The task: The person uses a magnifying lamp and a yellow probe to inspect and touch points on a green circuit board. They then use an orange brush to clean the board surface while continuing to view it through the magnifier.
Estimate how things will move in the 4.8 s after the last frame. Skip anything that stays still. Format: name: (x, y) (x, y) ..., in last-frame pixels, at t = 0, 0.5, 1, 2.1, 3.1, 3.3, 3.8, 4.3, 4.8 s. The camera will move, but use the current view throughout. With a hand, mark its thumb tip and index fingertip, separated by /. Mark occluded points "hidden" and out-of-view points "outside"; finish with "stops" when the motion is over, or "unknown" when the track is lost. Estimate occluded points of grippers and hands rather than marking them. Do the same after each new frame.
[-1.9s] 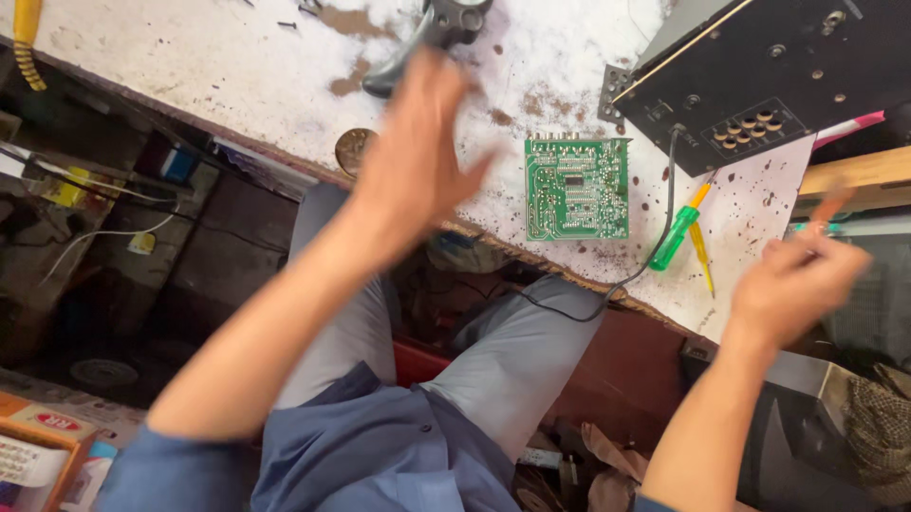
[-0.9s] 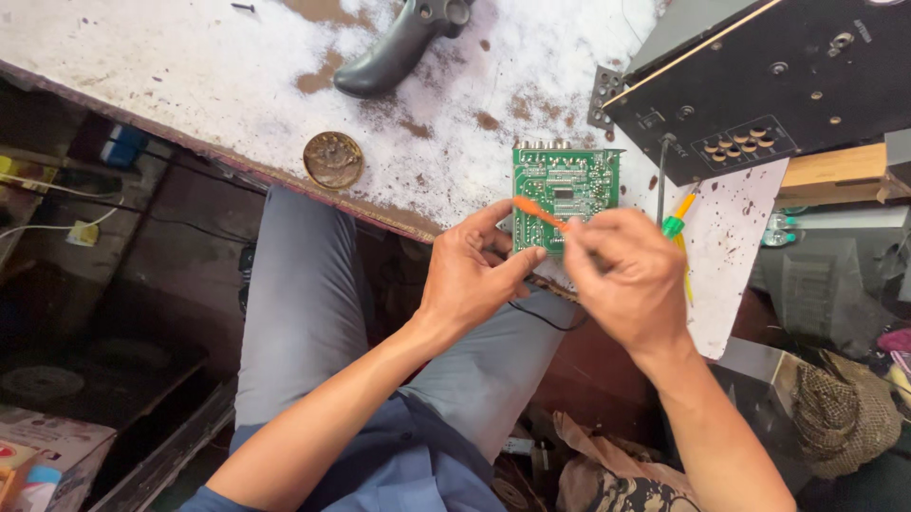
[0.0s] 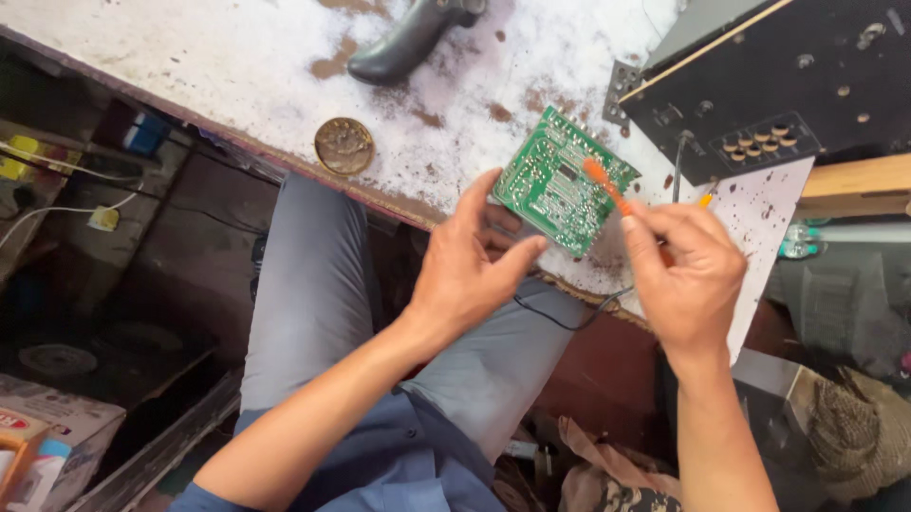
green circuit board: (565, 181) (561, 187) (568, 190) (565, 192) (567, 195) (567, 193) (564, 197) (566, 189) (562, 215)
orange toothbrush: (619, 199) (563, 195) (529, 217) (618, 163) (570, 208) (568, 189) (609, 185) (636, 185) (662, 240)
left hand: (537, 235)/(498, 167) (545, 226)/(520, 199) (545, 230)/(516, 204) (549, 224)/(519, 196) (548, 228)/(520, 202) (546, 230)/(520, 201) (546, 231)/(518, 203) (544, 229)/(513, 199) (523, 246)/(482, 207)
right hand: (631, 225)/(635, 207) (568, 212)/(569, 210) (562, 199)/(565, 201) (614, 179)/(618, 193) (580, 222)/(586, 225) (574, 208)/(580, 220) (596, 204)/(603, 224) (613, 206)/(627, 235) (671, 267)/(675, 261)

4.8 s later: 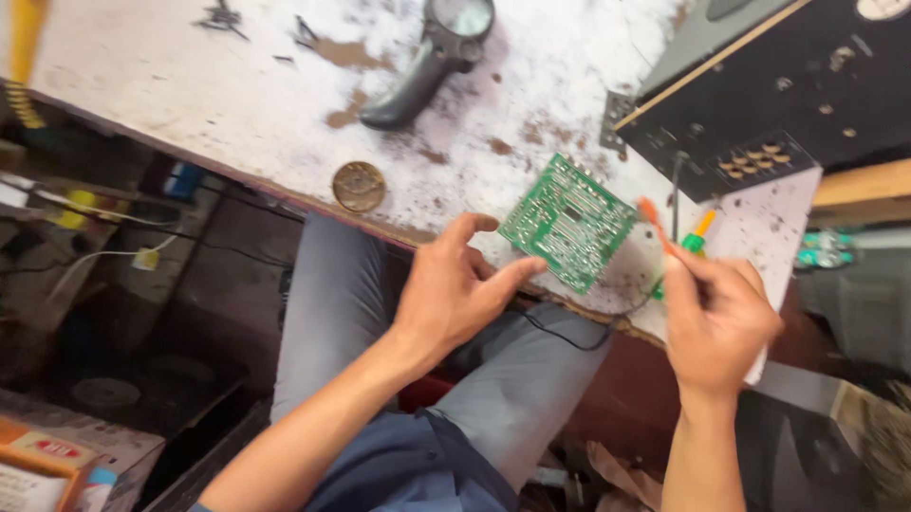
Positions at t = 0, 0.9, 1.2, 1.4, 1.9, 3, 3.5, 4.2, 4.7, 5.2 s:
green circuit board: (568, 223) (569, 199) (569, 199) (569, 199) (569, 199) (569, 199) (569, 199) (569, 199) (561, 199) (559, 198)
orange toothbrush: (666, 243) (663, 265) (665, 226) (656, 215) (663, 213) (650, 212) (637, 215) (614, 222) (567, 201) (569, 208)
black handheld magnifier: (437, 60) (481, 91) (518, 254) (545, 257) (557, 246) (553, 248) (551, 256) (548, 254) (539, 257) (536, 258)
left hand: (530, 253)/(491, 218) (508, 136)/(502, 130) (526, 277)/(517, 284) (553, 282)/(533, 270) (563, 274)/(558, 255) (563, 276)/(560, 249) (560, 287)/(559, 258) (556, 285)/(555, 255) (550, 284)/(549, 251) (548, 286)/(546, 250)
right hand: (677, 268)/(681, 263) (667, 279)/(657, 273) (664, 245)/(657, 239) (658, 230)/(650, 226) (659, 232)/(644, 231) (646, 231)/(639, 228) (638, 229)/(635, 225) (601, 216)/(614, 213) (580, 215)/(592, 210) (577, 211)/(586, 211)

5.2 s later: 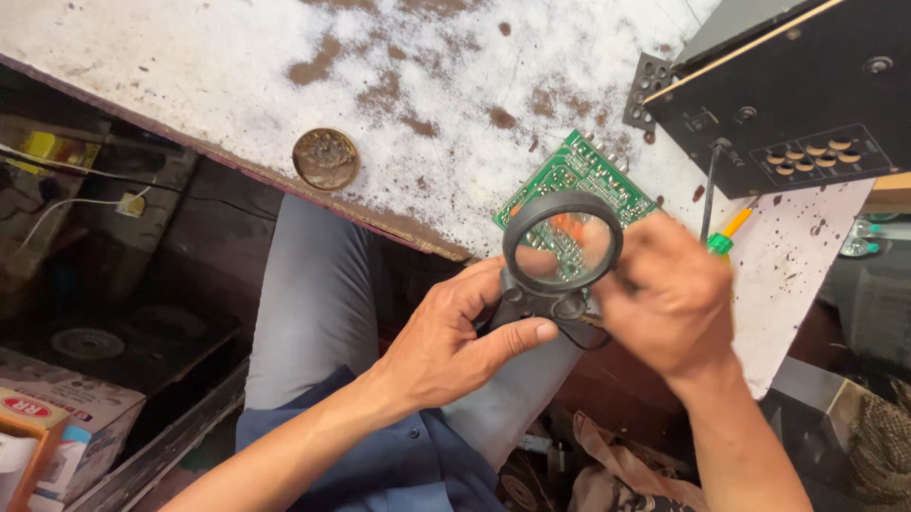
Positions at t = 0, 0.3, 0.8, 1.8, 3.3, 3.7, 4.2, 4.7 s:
green circuit board: (576, 210) (582, 208) (586, 208) (575, 203) (567, 217) (568, 190) (559, 210) (567, 231)
orange toothbrush: (587, 235) (602, 232) (640, 233) (621, 233) (609, 193) (594, 196) (624, 215) (612, 211)
black handheld magnifier: (539, 297) (542, 304) (553, 307) (537, 290) (529, 289) (524, 274) (509, 269) (518, 278)
left hand: (550, 335)/(553, 285) (551, 340)/(556, 295) (557, 344)/(560, 297) (546, 326)/(546, 282) (539, 319)/(544, 274) (532, 309)/(537, 271) (521, 304)/(529, 262) (525, 308)/(531, 262)
right hand: (595, 240)/(606, 241) (616, 230)/(620, 219) (643, 246)/(661, 230) (612, 243)/(619, 227) (610, 202)/(612, 186) (601, 205)/(607, 189) (628, 226)/(635, 214) (605, 228)/(608, 207)

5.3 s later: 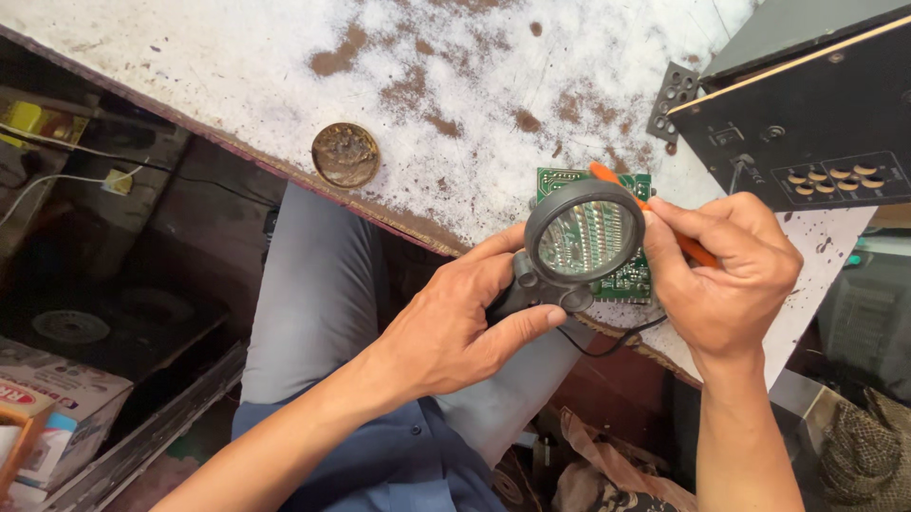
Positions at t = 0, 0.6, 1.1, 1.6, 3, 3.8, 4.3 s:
green circuit board: (594, 235) (595, 242) (597, 244) (603, 249) (666, 257) (658, 240) (663, 249)
orange toothbrush: (643, 208) (634, 201) (627, 183) (657, 195) (788, 311) (720, 234) (702, 282)
black handheld magnifier: (551, 286) (550, 290) (553, 282) (557, 282) (687, 348) (665, 307) (670, 320)
left hand: (557, 320)/(562, 278) (556, 322)/(563, 277) (558, 318)/(558, 278) (569, 312)/(565, 269) (696, 388)/(692, 342) (680, 346)/(674, 304) (683, 350)/(666, 309)
right hand: (646, 215)/(659, 205) (624, 228)/(636, 217) (615, 207)/(634, 209) (645, 198)/(652, 216) (779, 333)/(789, 322) (711, 258)/(726, 251) (718, 277)/(724, 292)

